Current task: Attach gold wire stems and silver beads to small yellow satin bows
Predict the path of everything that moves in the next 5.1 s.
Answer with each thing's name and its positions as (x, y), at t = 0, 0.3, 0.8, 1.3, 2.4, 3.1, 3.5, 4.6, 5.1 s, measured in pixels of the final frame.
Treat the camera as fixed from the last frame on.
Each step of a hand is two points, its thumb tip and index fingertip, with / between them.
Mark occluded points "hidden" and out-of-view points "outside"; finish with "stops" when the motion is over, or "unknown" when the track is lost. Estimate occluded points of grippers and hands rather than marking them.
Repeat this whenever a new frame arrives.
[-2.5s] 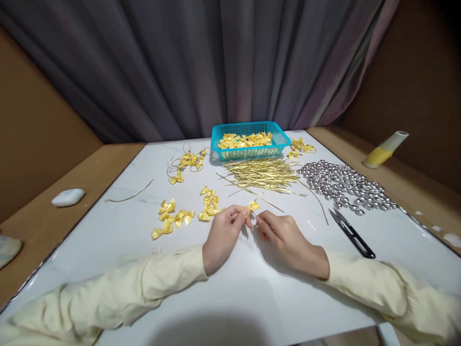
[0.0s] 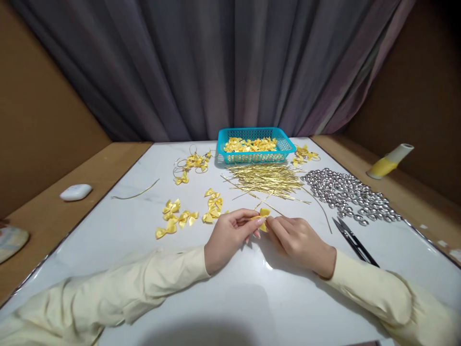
yellow satin bow: (264, 218) (265, 219) (265, 218) (265, 216) (264, 215) (263, 214) (228, 180) (163, 195) (163, 195)
thin gold wire: (257, 218) (263, 219) (267, 220) hidden hidden (276, 245) (270, 237) hidden hidden
left hand: (265, 221)/(264, 221) (265, 221)/(266, 225) (260, 218)/(265, 223) (261, 219)/(265, 221) (261, 214)/(263, 229) (260, 214)/(262, 220) (227, 182)/(228, 185) unknown
right hand: (272, 229)/(271, 236) (270, 230)/(273, 243) (272, 229)/(274, 239) (272, 230)/(272, 239) (266, 226)/(273, 245) (266, 227)/(277, 246) (267, 225)/(280, 242) unknown

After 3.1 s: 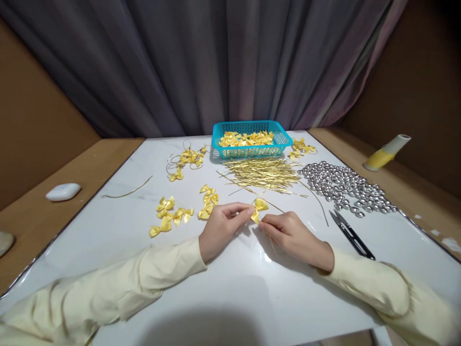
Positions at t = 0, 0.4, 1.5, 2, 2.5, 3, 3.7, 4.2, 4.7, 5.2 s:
yellow satin bow: (258, 210) (224, 175) (170, 188) stops
yellow satin bow: (160, 228) (160, 228) (160, 228) (160, 228) (160, 228) (160, 228) (160, 228) (147, 241) (147, 238) (168, 234)
thin gold wire: (272, 240) (266, 233) hidden hidden (257, 243) (256, 240) (258, 240) (257, 234) (272, 227) (297, 233)
left hand: (256, 210)/(257, 216) (221, 178)/(222, 181) unknown

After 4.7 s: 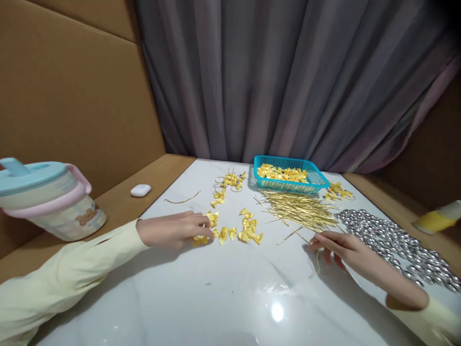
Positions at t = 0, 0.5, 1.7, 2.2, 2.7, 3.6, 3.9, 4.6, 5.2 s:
yellow satin bow: (202, 237) (226, 238) (301, 244) (307, 245) (307, 240) (304, 237) (304, 231) (305, 232) (293, 238)
thin gold wire: (317, 259) (350, 271) (311, 257) (317, 253) (313, 250) (320, 232) (322, 234) (329, 254) (315, 252)
left hand: (187, 234)/(209, 244) (233, 247)/(232, 251) (298, 235)/(297, 237) (309, 241)/(310, 239) (311, 239)/(310, 236) (311, 234)/(312, 237) (309, 231)/(312, 231) (308, 233)/(312, 233) (299, 238)/(300, 238)
right hand: (315, 236)/(311, 251) (319, 242)/(311, 249) (311, 246)/(309, 256) (316, 242)/(311, 248) (321, 239)/(316, 245) (330, 231)/(324, 236) (330, 239)/(323, 238) (329, 241)/(322, 243) (322, 243)/(320, 244)

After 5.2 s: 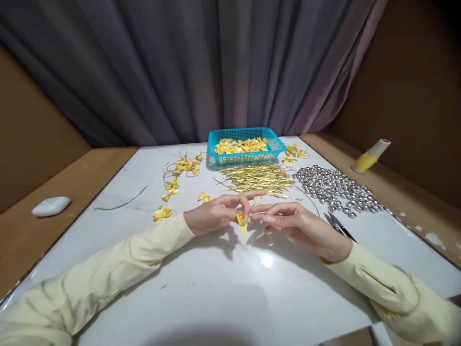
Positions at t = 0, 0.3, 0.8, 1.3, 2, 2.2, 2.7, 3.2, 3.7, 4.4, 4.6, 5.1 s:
yellow satin bow: (242, 222) (249, 234) (249, 222) (250, 218) stops
thin gold wire: (262, 232) (262, 239) (259, 237) (262, 216) (262, 221) (262, 221) (264, 221) (262, 222) (261, 225) stops
left hand: (245, 222)/(245, 222) (252, 233)/(252, 233) (244, 210)/(254, 216) (248, 223)/(252, 220) (249, 224)/(253, 225) (248, 223)/(253, 223) (247, 221)/(252, 220) (249, 222)/(253, 223) (249, 221)/(250, 227) (251, 220)/(253, 228) (250, 219)/(253, 227) (249, 221)/(254, 224)
right hand: (268, 220)/(266, 222) (264, 229)/(258, 230) (260, 221)/(258, 226) (270, 207)/(266, 208) (271, 222)/(262, 225) (274, 221)/(262, 226) (277, 223)/(266, 232) (273, 226)/(263, 231) (273, 229)/(264, 236) stops

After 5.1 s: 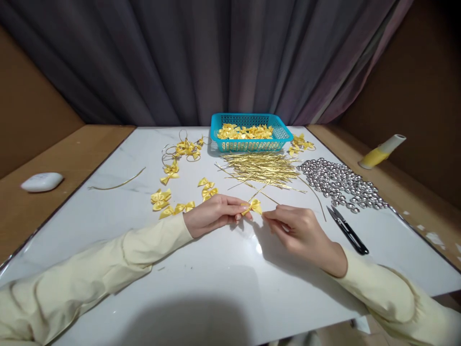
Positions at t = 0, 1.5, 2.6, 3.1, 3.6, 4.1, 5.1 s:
yellow satin bow: (251, 208) (251, 205) (250, 197) (249, 198) (249, 198) (248, 196) (253, 202)
thin gold wire: (261, 216) (258, 213) (255, 204) stops
left hand: (249, 210)/(254, 213) (252, 209)/(251, 210) (250, 202)/(249, 208) (248, 203)/(249, 207) (248, 203)/(248, 211) (248, 200)/(246, 212) (254, 206)/(257, 212)
right hand: (275, 220)/(264, 227) (267, 217)/(264, 227) (264, 209)/(260, 216) (260, 212)/(260, 223) (259, 210)/(259, 221) (260, 207)/(259, 216) (258, 207)/(256, 213)

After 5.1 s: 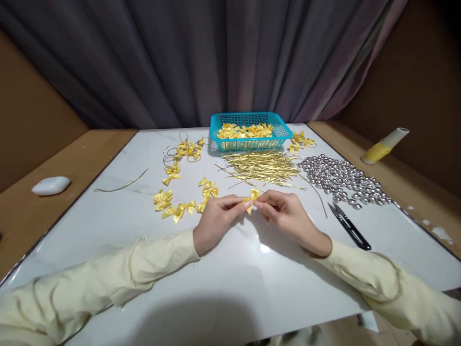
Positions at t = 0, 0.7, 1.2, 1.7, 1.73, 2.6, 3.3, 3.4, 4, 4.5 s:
yellow satin bow: (251, 200) (255, 193) (253, 201) (255, 201) (255, 201) (253, 202) (254, 210) (258, 215) (260, 229) (260, 225)
thin gold wire: (254, 204) (259, 196) (256, 204) (256, 207) (256, 207) (255, 211) (250, 228) (249, 232) (251, 238) (258, 238)
left hand: (253, 203)/(256, 210) (246, 194)/(250, 192) (254, 206)/(258, 205) (252, 209)/(260, 209) (252, 209)/(260, 208) (250, 206)/(258, 210) (252, 211)/(258, 214) (254, 214)/(261, 220) (261, 222)/(266, 233) (263, 219)/(264, 236)
right hand: (257, 205)/(255, 211) (266, 203)/(262, 207) (262, 214)/(258, 214) (261, 212)/(265, 219) (262, 212)/(265, 219) (259, 215)/(260, 225) (262, 208)/(271, 218) (265, 204)/(279, 215) (251, 211)/(266, 228) (258, 197)/(282, 212)

